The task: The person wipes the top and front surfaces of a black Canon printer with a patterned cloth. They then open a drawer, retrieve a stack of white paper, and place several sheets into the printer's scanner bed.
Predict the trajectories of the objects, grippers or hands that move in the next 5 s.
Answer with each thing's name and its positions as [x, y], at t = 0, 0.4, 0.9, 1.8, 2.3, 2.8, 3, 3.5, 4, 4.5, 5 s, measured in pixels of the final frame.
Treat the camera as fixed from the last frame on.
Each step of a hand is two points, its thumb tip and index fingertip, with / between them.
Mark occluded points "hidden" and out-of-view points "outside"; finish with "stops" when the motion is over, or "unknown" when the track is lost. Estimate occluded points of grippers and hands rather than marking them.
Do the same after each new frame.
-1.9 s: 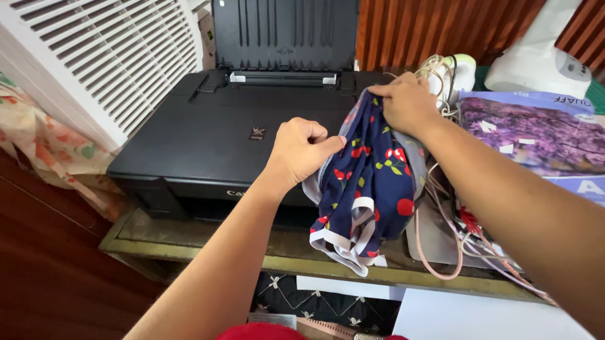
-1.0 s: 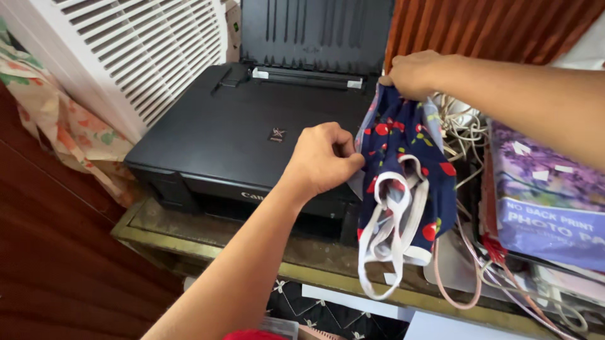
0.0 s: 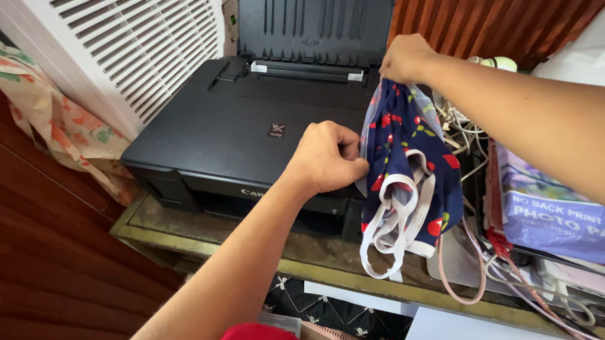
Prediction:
navy cherry-patterned cloth: [410, 175] [402, 172] [404, 175] [400, 170] [402, 166] [390, 189] [355, 201] [304, 164] [262, 181] [379, 181] [375, 179]
left hand: [355, 163]/[338, 166] [362, 162]/[340, 164] [360, 162]/[338, 163] [359, 155]/[338, 158] [356, 157]/[336, 159] [355, 153]/[333, 156] [346, 143]/[330, 144] [36, 121]/[70, 142] [120, 111]/[137, 125] [218, 116]/[217, 112] [208, 116]/[221, 117]
right hand: [385, 73]/[385, 71] [380, 73]/[384, 53] [377, 75]/[388, 65] [375, 77]/[384, 79] [379, 77]/[379, 77] [386, 116]/[370, 96] [368, 136]/[392, 90] [226, 128]/[297, 87] [229, 158]/[265, 129] [353, 124]/[398, 89] [349, 121]/[393, 91]

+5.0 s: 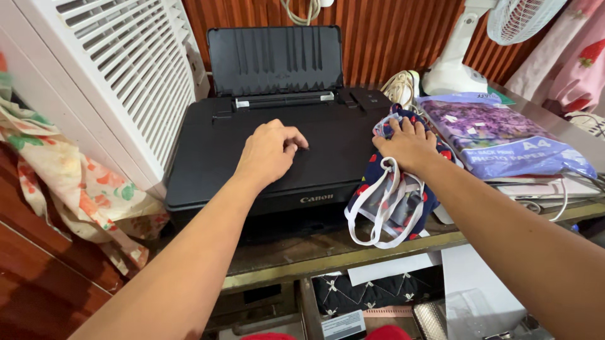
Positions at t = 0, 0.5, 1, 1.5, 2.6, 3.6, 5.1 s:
navy cherry-patterned cloth: [399, 178] [396, 179] [398, 180] [349, 185] [398, 202] [360, 201] [356, 144]
left hand: [292, 147]/[303, 146] [294, 143]/[295, 139] [309, 153]/[295, 148] [266, 117]/[269, 129] [197, 139]/[197, 151] [177, 129]/[200, 148] [222, 155]/[198, 144]
right hand: [376, 141]/[393, 119] [377, 140]/[394, 120] [376, 144]/[392, 123] [286, 185]/[305, 152] [399, 210]/[376, 197] [344, 212]/[310, 196] [320, 116]/[337, 91]

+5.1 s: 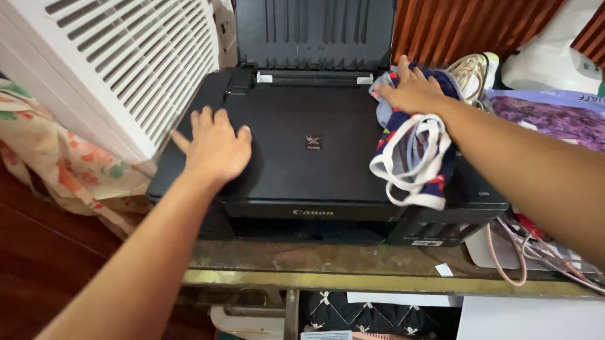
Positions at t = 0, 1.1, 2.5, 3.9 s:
navy cherry-patterned cloth: [416, 132] [461, 178] [397, 174] [473, 265]
black printer paper feed cover: [314, 33] [319, 79] [321, 88] [321, 88]
left hand: [244, 133]/[218, 115] [233, 61]/[234, 69] [249, 129]/[212, 109] [242, 130]/[205, 110]
right hand: [376, 90]/[404, 57] [515, 123]/[499, 122] [350, 117]/[370, 91] [472, 213]/[460, 196]

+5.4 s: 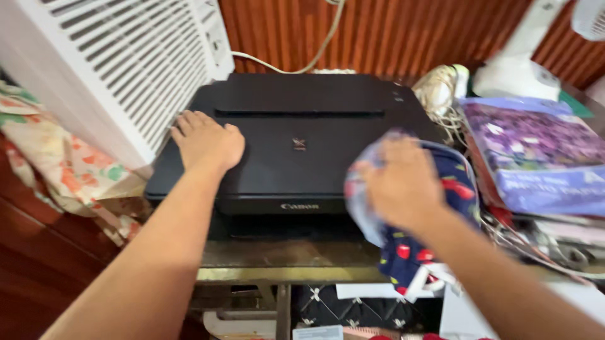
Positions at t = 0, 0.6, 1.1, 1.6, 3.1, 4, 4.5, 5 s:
navy cherry-patterned cloth: [416, 208] [407, 227] [387, 214] [216, 217] [284, 239] [280, 263] stops
left hand: [228, 127]/[194, 111] [231, 122]/[198, 106] [265, 180]/[244, 148] [80, 284]/[110, 293] [178, 248]/[136, 215] [174, 248]/[132, 216] stops
right hand: [364, 178]/[374, 159] [404, 182]/[438, 151] [347, 160]/[384, 134] [117, 189]/[136, 146] [225, 263]/[231, 233] [219, 292]/[217, 235] [219, 303]/[213, 237] [219, 285]/[209, 226]

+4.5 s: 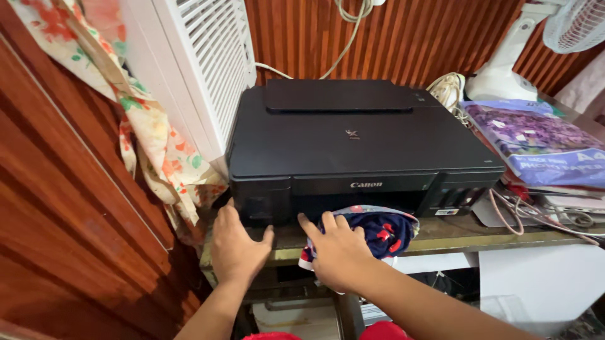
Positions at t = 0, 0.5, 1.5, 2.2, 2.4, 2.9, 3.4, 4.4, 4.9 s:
navy cherry-patterned cloth: [371, 233] [369, 232] [315, 246] [351, 228] [337, 225] [336, 220] [320, 236] [559, 140] [410, 127]
left hand: [269, 227]/[233, 199] [269, 229]/[233, 200] [270, 231]/[234, 201] [270, 230]/[236, 201] [271, 230]/[234, 201] [268, 229]/[232, 201] [277, 221]/[240, 202] [265, 184]/[246, 157] [281, 150]/[271, 140]
right hand: [317, 269]/[304, 214] [317, 253]/[299, 205] [286, 231]/[312, 212] [332, 269]/[369, 221] [324, 241]/[342, 196] [349, 198]/[373, 216] [303, 220]/[321, 212] [585, 138]/[603, 122] [375, 139]/[388, 134]

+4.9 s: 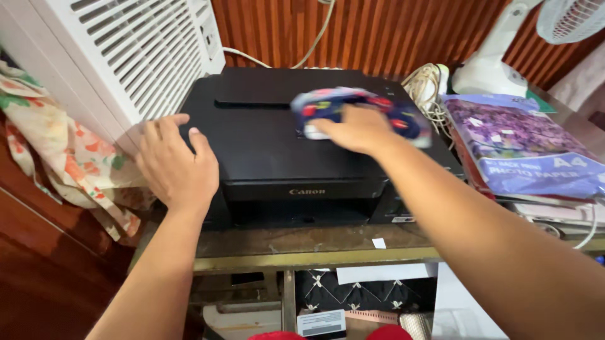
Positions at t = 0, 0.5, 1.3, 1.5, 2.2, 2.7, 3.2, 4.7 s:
navy cherry-patterned cloth: [357, 113] [328, 108] [235, 96] [225, 125] [370, 101] [368, 85] [390, 129] hidden
left hand: [194, 133]/[182, 121] [206, 139]/[194, 128] [196, 130]/[174, 117] [205, 127]/[180, 109] [260, 131]/[234, 113] [272, 134]/[242, 113] [272, 123]/[245, 110] [313, 137]/[325, 130]
right hand: [316, 125]/[337, 121] [317, 122]/[334, 104] [207, 116]/[220, 96] [204, 156]/[205, 143] [372, 108]/[375, 112] [366, 90]/[377, 95] [381, 138]/[401, 124] [465, 81]/[459, 76]

